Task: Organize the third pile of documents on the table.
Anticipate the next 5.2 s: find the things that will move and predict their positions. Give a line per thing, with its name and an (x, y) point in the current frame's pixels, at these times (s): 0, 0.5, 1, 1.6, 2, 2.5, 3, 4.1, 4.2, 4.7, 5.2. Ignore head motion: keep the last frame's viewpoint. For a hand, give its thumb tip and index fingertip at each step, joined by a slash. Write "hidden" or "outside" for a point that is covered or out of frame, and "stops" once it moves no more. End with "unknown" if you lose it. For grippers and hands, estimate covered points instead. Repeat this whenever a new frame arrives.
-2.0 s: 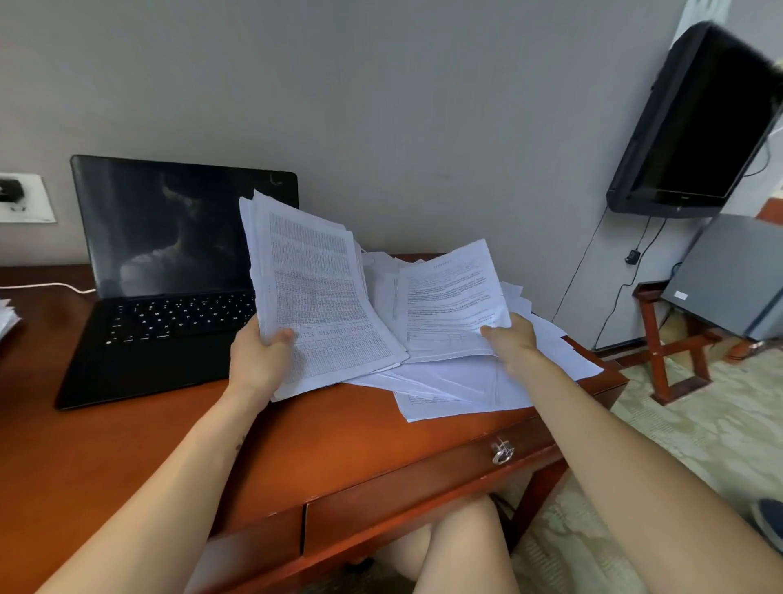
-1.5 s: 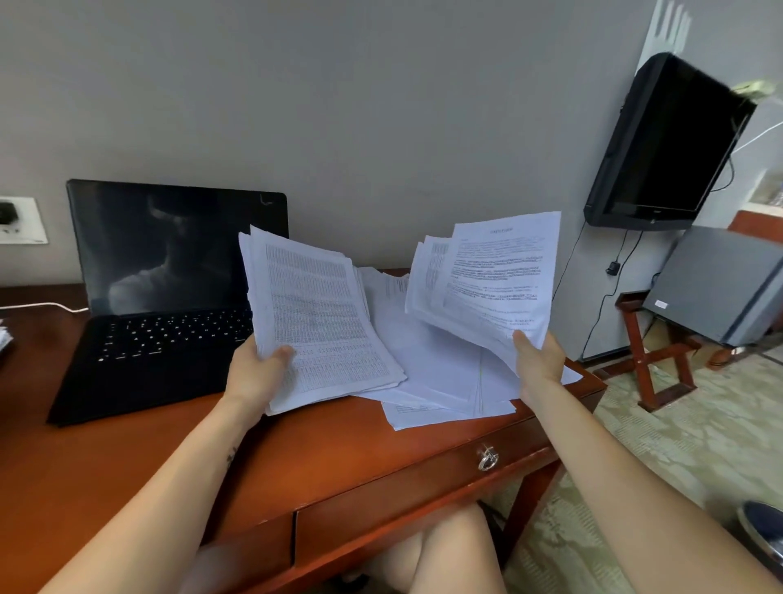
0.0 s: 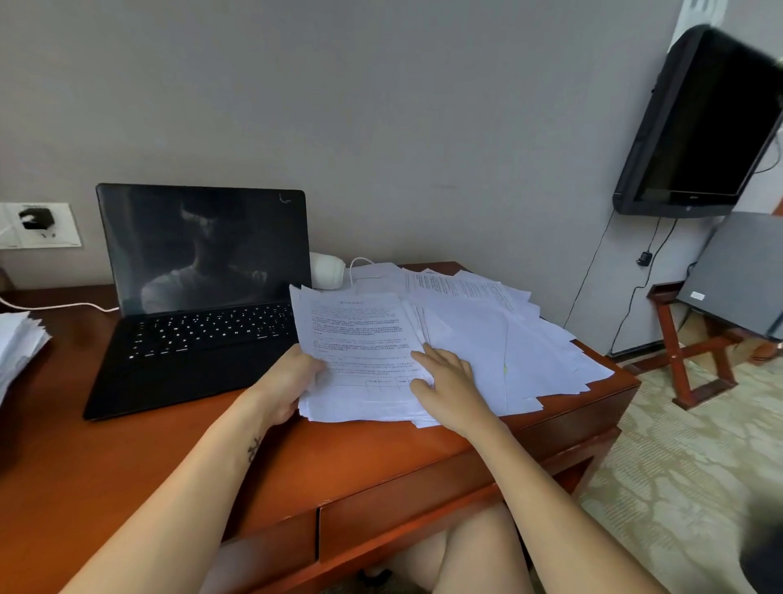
thick stack of white documents: (355, 355) (368, 293) (332, 265) (341, 285) (339, 297) (342, 288) (336, 301) (307, 316) (307, 316) (326, 325) (353, 348)
sheaf of printed text pages: (361, 355) (365, 289) (325, 262) (338, 298) (337, 302) (339, 290) (336, 301) (311, 316) (311, 316) (330, 325) (357, 348)
thin sheaf of blank white sheets: (465, 339) (465, 339) (465, 339) (465, 339) (465, 339) (465, 339) (465, 339) (444, 339) (445, 339) (463, 316) (469, 278)
left hand: (324, 369)/(345, 350) (314, 320)/(318, 290) (270, 327)/(269, 287) (282, 269)/(269, 277) (292, 265)/(263, 259) (289, 277)/(271, 259) (297, 341)/(291, 321) (278, 345)/(274, 332) (277, 345)/(273, 332) (293, 350)/(291, 332) (318, 363)/(319, 349)
right hand: (417, 378)/(412, 348) (422, 321)/(435, 303) (394, 315)/(401, 287) (390, 303)/(405, 289) (387, 297)/(414, 278) (400, 302)/(407, 283) (394, 331)/(394, 317) (454, 388)/(445, 379) (477, 389)/(459, 385) (509, 331)/(502, 352) (473, 300)/(474, 294)

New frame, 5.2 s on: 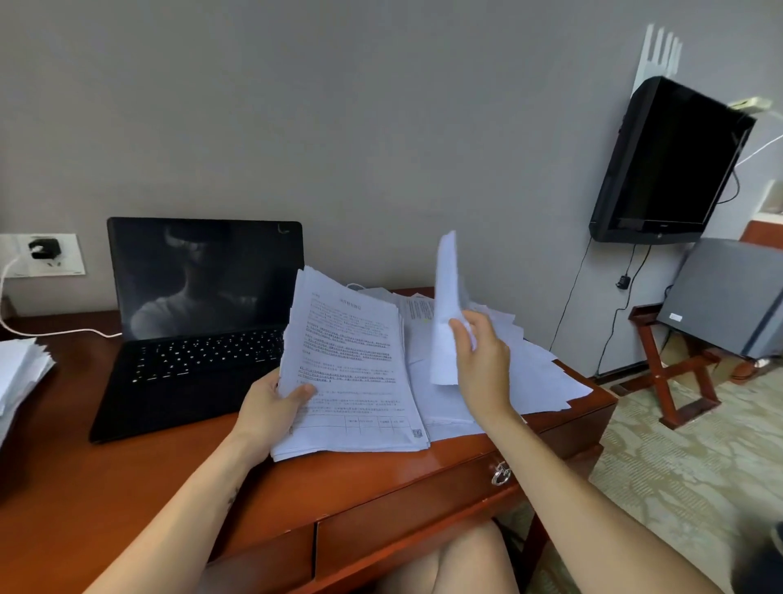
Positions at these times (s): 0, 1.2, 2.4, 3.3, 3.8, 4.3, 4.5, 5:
thick stack of white documents: (346, 370) (338, 391) (352, 365) (316, 311) (310, 318) (317, 323) (320, 337) (330, 329)
thin sheaf of blank white sheets: (449, 306) (386, 374) (358, 377) (314, 310) (307, 317) (315, 321) (318, 336) (330, 329)
left hand: (313, 385)/(315, 371) (318, 402)/(319, 381) (312, 391)/(315, 359) (274, 331)/(250, 311) (273, 294)/(226, 266) (259, 280)/(247, 267) (271, 303)/(248, 293) (293, 322)/(282, 313)
right hand: (457, 324)/(458, 319) (420, 428)/(425, 430) (402, 388)/(419, 356) (377, 331)/(386, 311) (372, 315)/(384, 290) (380, 309)/(392, 287) (376, 322)/(391, 300) (385, 332)/(391, 319)

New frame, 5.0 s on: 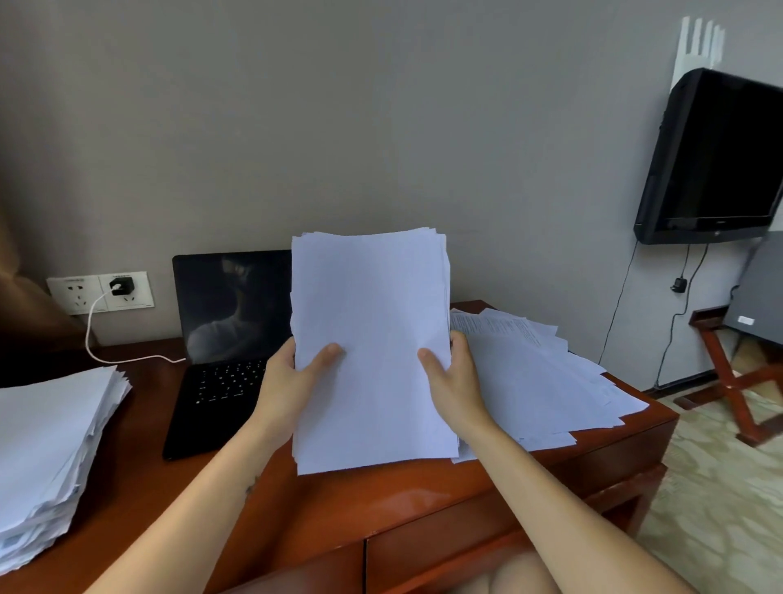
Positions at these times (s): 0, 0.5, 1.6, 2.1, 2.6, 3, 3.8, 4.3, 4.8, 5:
thick stack of white documents: (372, 350) (401, 369) (357, 363) (357, 365) (357, 366) (357, 363) (365, 365) (354, 364) (357, 364) (360, 363)
sheaf of blank white sheets: hidden hidden (462, 379) (462, 379) (462, 375) (464, 369) (474, 373) (485, 359) (504, 379) (527, 390)
left hand: (337, 345)/(327, 336) (361, 394)/(368, 374) (332, 391)/(329, 372) (332, 391)/(328, 372) (331, 391)/(327, 372) (333, 390)/(330, 373) (342, 391)/(336, 370) stops
right hand: (425, 351)/(430, 338) (462, 382)/(456, 367) (487, 435)/(484, 397) (496, 426)/(490, 399) (523, 418)/(493, 398) (540, 395)/(511, 382) (538, 387)/(527, 387) (569, 346)/(561, 341) (580, 357)/(561, 373) (587, 414)/(597, 395)

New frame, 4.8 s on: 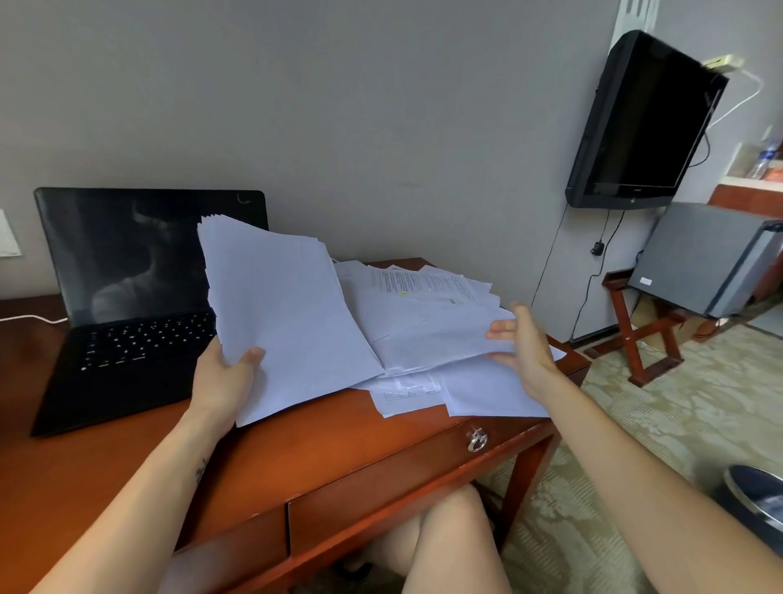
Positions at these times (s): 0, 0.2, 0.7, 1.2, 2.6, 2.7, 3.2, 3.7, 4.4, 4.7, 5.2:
thick stack of white documents: (281, 321) (285, 319) (313, 319) (307, 312) (349, 317) (351, 293) (332, 283) (319, 267) (301, 290) (290, 289) (78, 294)
sheaf of blank white sheets: (438, 333) (460, 343) (489, 359) (522, 333) (373, 311) (375, 290) (347, 279) (344, 263) (307, 292) (291, 287) (50, 294)
left hand: (258, 348)/(248, 327) (263, 349)/(254, 327) (293, 350)/(287, 326) (288, 348)/(283, 327) (304, 349)/(302, 324) (301, 332)/(296, 307) (264, 320)/(259, 302) (241, 314)/(246, 315) (259, 334)/(236, 320) (236, 325)/(230, 302) outside
right hand: (511, 310)/(492, 326) (513, 364)/(524, 347) (526, 384)/(541, 387) (564, 387)/(565, 378) (421, 346)/(419, 335) (419, 326)/(415, 307) (390, 334)/(393, 301) (386, 332)/(392, 290) (358, 350)/(361, 327) (338, 334)/(340, 312) (126, 330)/(129, 297)

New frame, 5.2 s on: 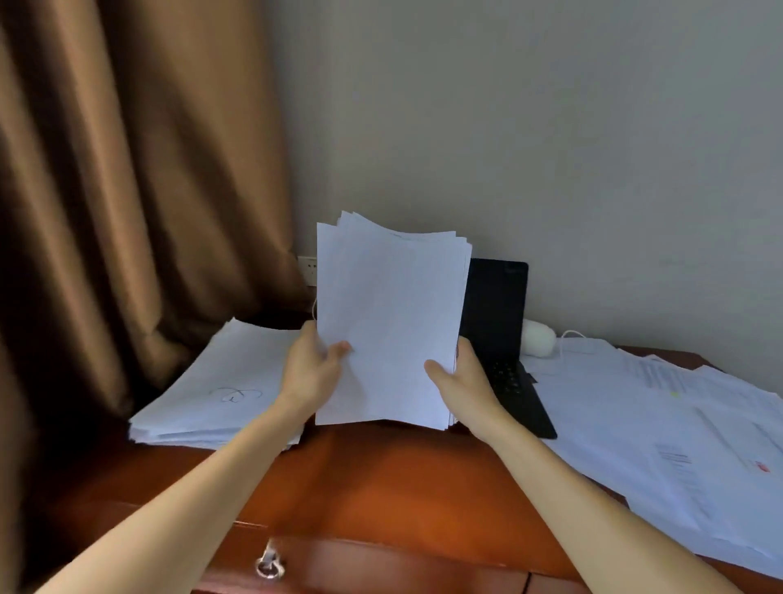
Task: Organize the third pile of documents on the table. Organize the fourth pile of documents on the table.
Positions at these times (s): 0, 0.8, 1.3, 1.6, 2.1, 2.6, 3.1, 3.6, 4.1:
thick stack of white documents: (389, 325) (248, 378) (246, 375) (257, 373) (257, 373) hidden hidden hidden hidden
sheaf of blank white sheets: (389, 325) (246, 376) hidden hidden hidden hidden hidden hidden hidden
sheaf of papers with red-stamped form: (734, 459) (734, 459) (734, 459) (734, 459) (734, 459) (743, 459) (718, 425) (725, 418) (685, 467)
left hand: (343, 342)/(332, 329) (202, 379)/(187, 357) (261, 389)/(274, 374) (397, 401)/(404, 382) (568, 462)/(577, 444) (664, 469)/(651, 456) (624, 450)/(632, 428) (654, 416)/(660, 431) (615, 471)/(637, 446)
right hand: (429, 362)/(433, 338) (280, 385)/(299, 374) (350, 424)/(339, 408) (480, 426)/(465, 413) (677, 492)/(680, 455) (731, 522)/(740, 478) outside outside/(765, 459) (698, 539)/(690, 490)

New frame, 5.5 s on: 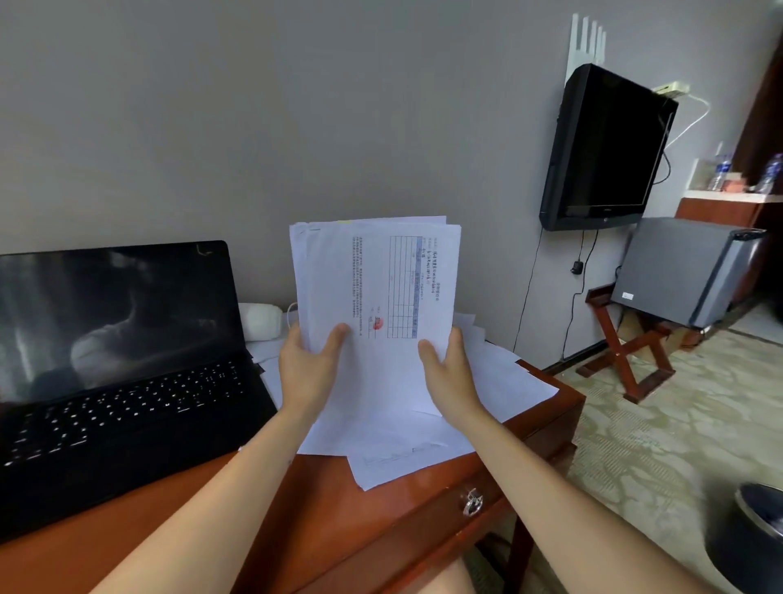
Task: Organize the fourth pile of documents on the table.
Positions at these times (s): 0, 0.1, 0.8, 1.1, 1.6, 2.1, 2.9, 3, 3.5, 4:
sheaf of papers with red-stamped form: (374, 325) (372, 322) (324, 333) (305, 332) (295, 327) (262, 309) (356, 405) (354, 402) (368, 404) (343, 324)
few blank white sheets: hidden hidden (439, 382) (439, 382) (444, 376) (457, 323) (365, 398) (363, 396) (371, 401) (344, 318)
left hand: (340, 323)/(323, 310) (336, 336)/(321, 317) (284, 387)/(288, 375) (272, 388)/(274, 373) (268, 387)/(272, 377) (255, 384)/(256, 366) (285, 362)/(338, 385) (308, 374)/(333, 391) (345, 432)/(342, 410) (318, 363)/(316, 341)
right hand: (426, 347)/(427, 326) (425, 359)/(422, 334) (438, 406)/(463, 376) (436, 447)/(449, 384) (465, 407)/(461, 399) (510, 364)/(505, 370) (376, 462)/(376, 421) (384, 437)/(385, 416) (416, 393)/(424, 381) (445, 345)/(443, 340)

